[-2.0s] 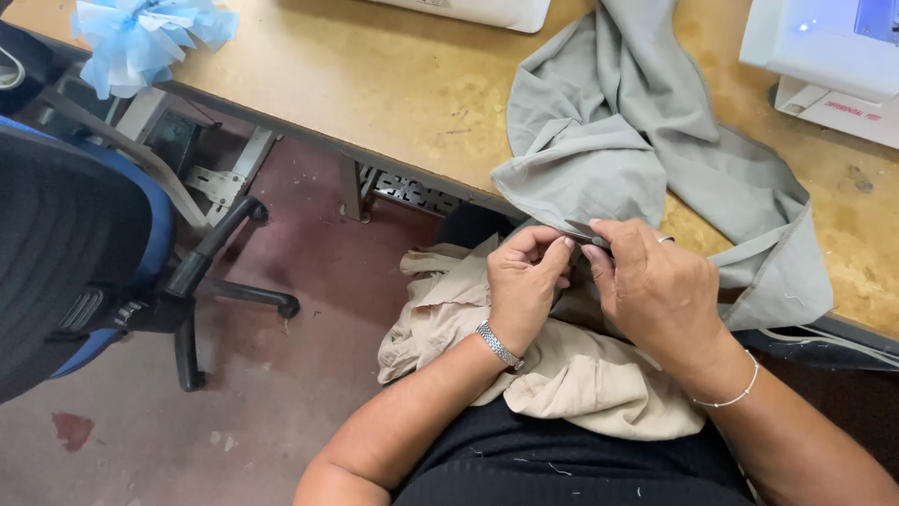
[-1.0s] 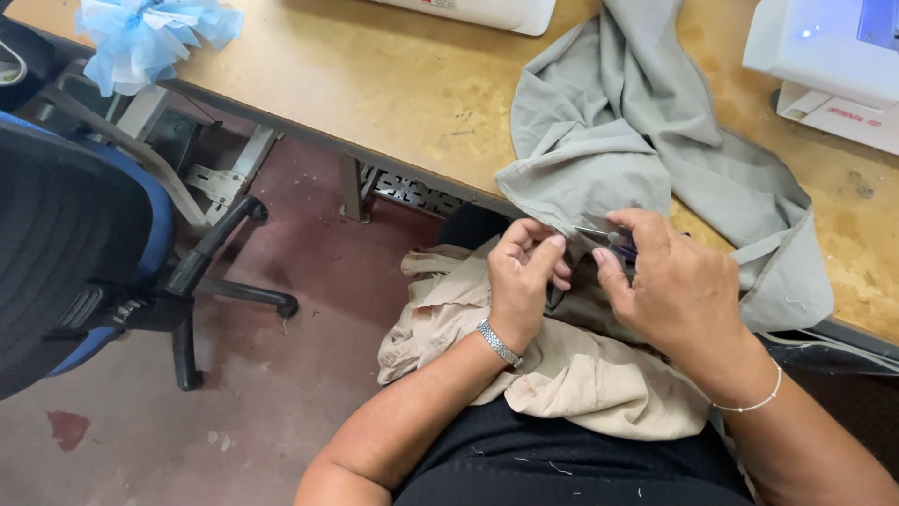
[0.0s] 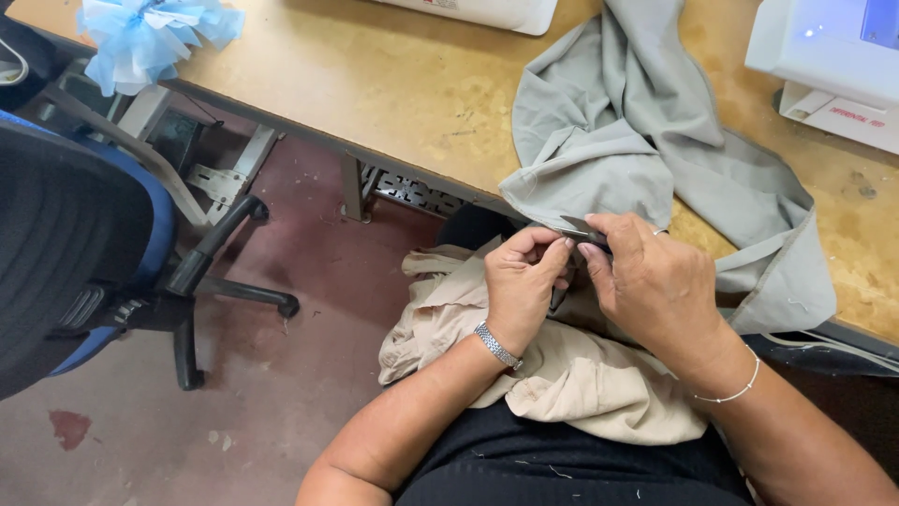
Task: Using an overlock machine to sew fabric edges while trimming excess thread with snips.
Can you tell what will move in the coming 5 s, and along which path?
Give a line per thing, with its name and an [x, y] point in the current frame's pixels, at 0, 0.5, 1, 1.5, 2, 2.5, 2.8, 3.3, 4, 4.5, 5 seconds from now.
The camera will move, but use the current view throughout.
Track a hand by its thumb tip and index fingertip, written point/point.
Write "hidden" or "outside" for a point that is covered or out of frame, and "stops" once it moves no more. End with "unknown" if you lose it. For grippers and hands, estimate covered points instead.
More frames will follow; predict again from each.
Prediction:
left hand: [568, 241]/[568, 237] [566, 243]/[571, 244] [561, 234]/[563, 237] [567, 239]/[569, 235] [563, 237]/[568, 237] [564, 239]/[567, 245] [557, 222]/[547, 231] [554, 232]/[556, 227] stops
right hand: [589, 245]/[595, 222] [583, 243]/[590, 228] [591, 247]/[599, 225] [587, 245]/[595, 226] [582, 239]/[588, 228] [580, 241]/[587, 220] [606, 255]/[614, 229] [587, 242]/[594, 222] stops

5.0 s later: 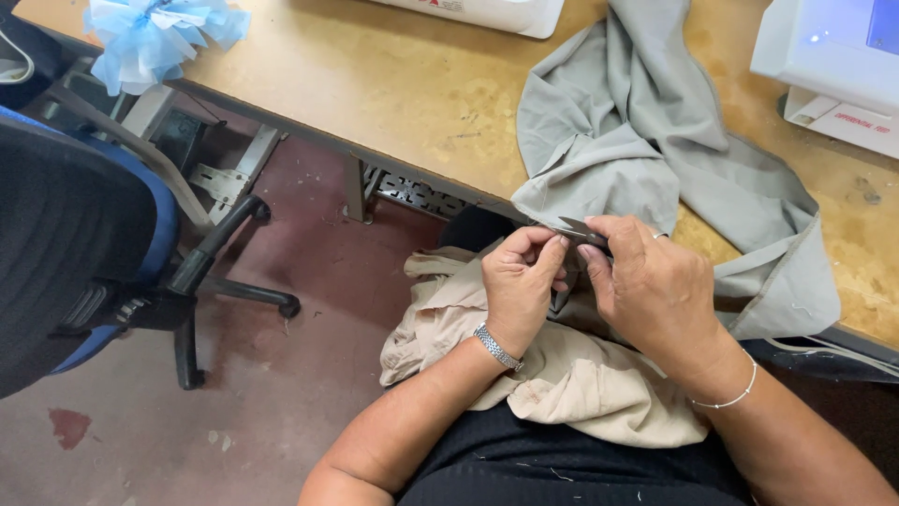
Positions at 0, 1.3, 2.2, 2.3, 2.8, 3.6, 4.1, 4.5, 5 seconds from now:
right hand: [588, 244]/[596, 225] [570, 243]/[583, 209] [583, 242]/[589, 219] [583, 243]/[589, 221] [585, 241]/[591, 221] [579, 242]/[588, 223] [581, 248]/[598, 223] [596, 243]/[604, 220] [594, 246]/[601, 227]

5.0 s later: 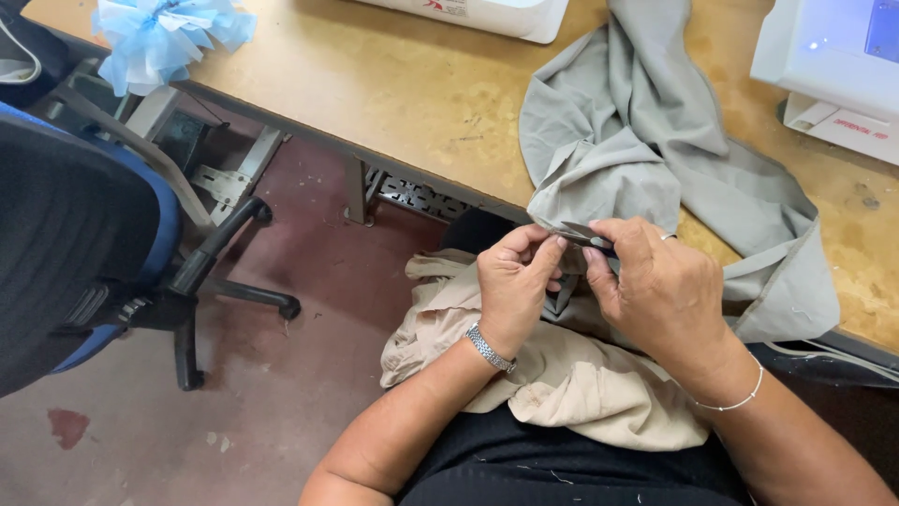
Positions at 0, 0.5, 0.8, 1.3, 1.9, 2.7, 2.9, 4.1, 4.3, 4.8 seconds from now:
dark thread snips: [591, 239] [588, 236] [583, 237] [575, 229] [602, 235] [587, 231] [583, 229] [592, 236] stops
left hand: [561, 238]/[561, 233] [570, 242]/[574, 240] [569, 244]/[572, 247] [575, 244]/[578, 255] [536, 216]/[542, 223] [552, 229]/[553, 223] [558, 237]/[561, 233] [554, 229]/[560, 228] [555, 229]/[561, 228] [559, 231]/[566, 235]

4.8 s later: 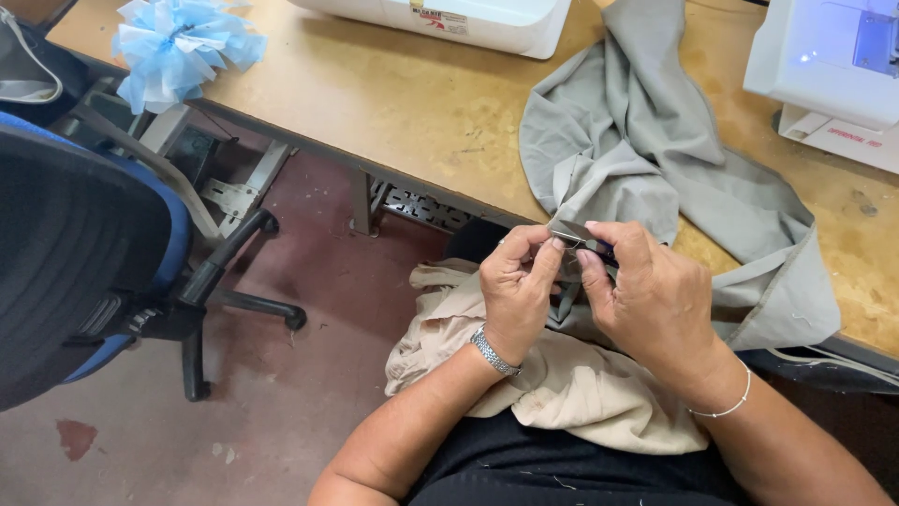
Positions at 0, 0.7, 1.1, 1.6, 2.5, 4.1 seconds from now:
grey fabric garment: [652, 194] [640, 206] [632, 218] [670, 191] [689, 131] [722, 173]
dark thread snips: [587, 243] [727, 204] [698, 271] [655, 250] [651, 187] hidden
left hand: [556, 238]/[563, 242] [525, 192]/[526, 200] [511, 158]/[519, 167] [553, 133]/[556, 150] [614, 157]/[586, 129] [606, 60]/[590, 53]
right hand: [587, 253]/[597, 229] [672, 197]/[721, 179] [671, 248]/[681, 244] [621, 238]/[618, 221] [643, 163]/[638, 152] outside

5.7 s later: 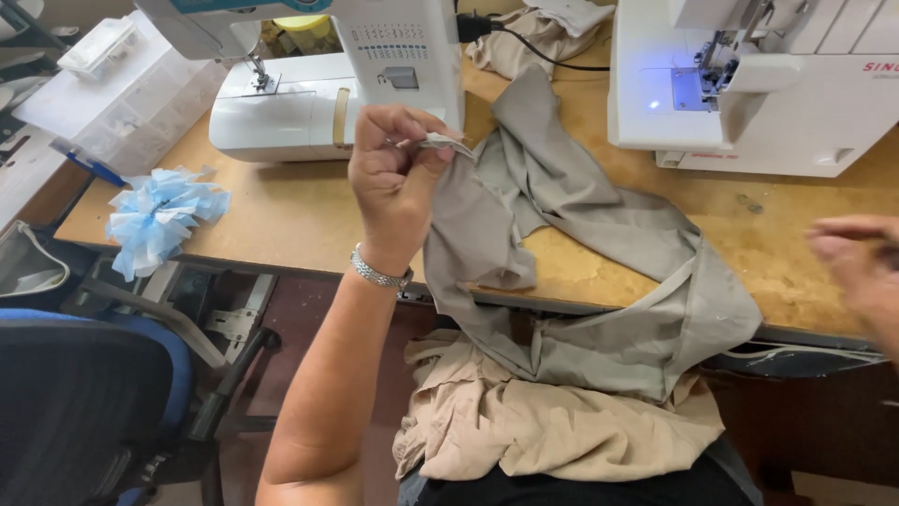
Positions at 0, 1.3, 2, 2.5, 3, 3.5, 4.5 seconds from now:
grey fabric garment: [576, 218] [533, 246] [516, 261] [508, 268] [516, 273] [522, 269] [509, 257]
dark thread snips: [888, 254] [544, 186] [570, 170] [533, 199] [563, 241] [621, 156] [572, 221]
left hand: [444, 142]/[415, 138] [489, 191]/[473, 190] [463, 258]/[439, 197] [435, 264]/[444, 250] [471, 263]/[491, 255] [459, 260]/[452, 287] [415, 243]/[424, 269]
right hand: [771, 245]/[765, 230] [520, 205]/[506, 195] [531, 202]/[539, 191] [500, 213]/[516, 218] [500, 229]/[498, 223] [578, 156]/[578, 167] [574, 222]/[563, 217]

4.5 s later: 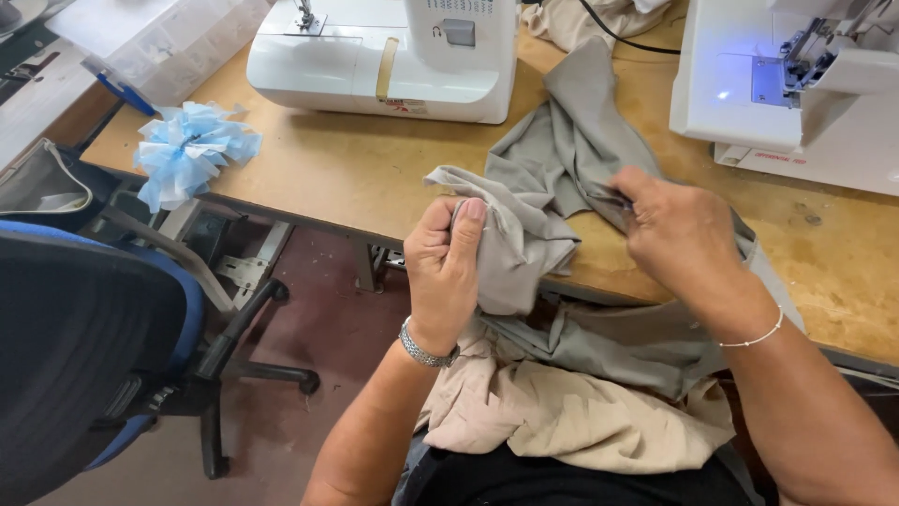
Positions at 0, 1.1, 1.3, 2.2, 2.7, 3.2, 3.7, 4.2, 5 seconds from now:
grey fabric garment: [569, 232] [601, 224] [597, 226] [582, 198] [557, 233] [574, 227] [589, 215] [605, 226] [608, 226]
dark thread snips: [625, 205] [729, 93] [688, 87] [571, 244] [610, 218] [565, 275] [635, 270] [637, 288] [626, 286]
left hand: [471, 205]/[476, 234] [531, 297]/[513, 252] [528, 309]/[535, 236] [460, 226]/[491, 205] [453, 242]/[447, 221] [508, 256]/[509, 253] [575, 298]/[585, 249] [622, 312]/[628, 246] [619, 319]/[622, 250]
right hand: [627, 206]/[616, 199] [668, 95]/[681, 114] [633, 91]/[640, 97] [529, 225]/[529, 219] [568, 219]/[585, 225] [569, 280]/[562, 270] [631, 281]/[635, 258] [638, 293]/[654, 281] [633, 296]/[641, 279]

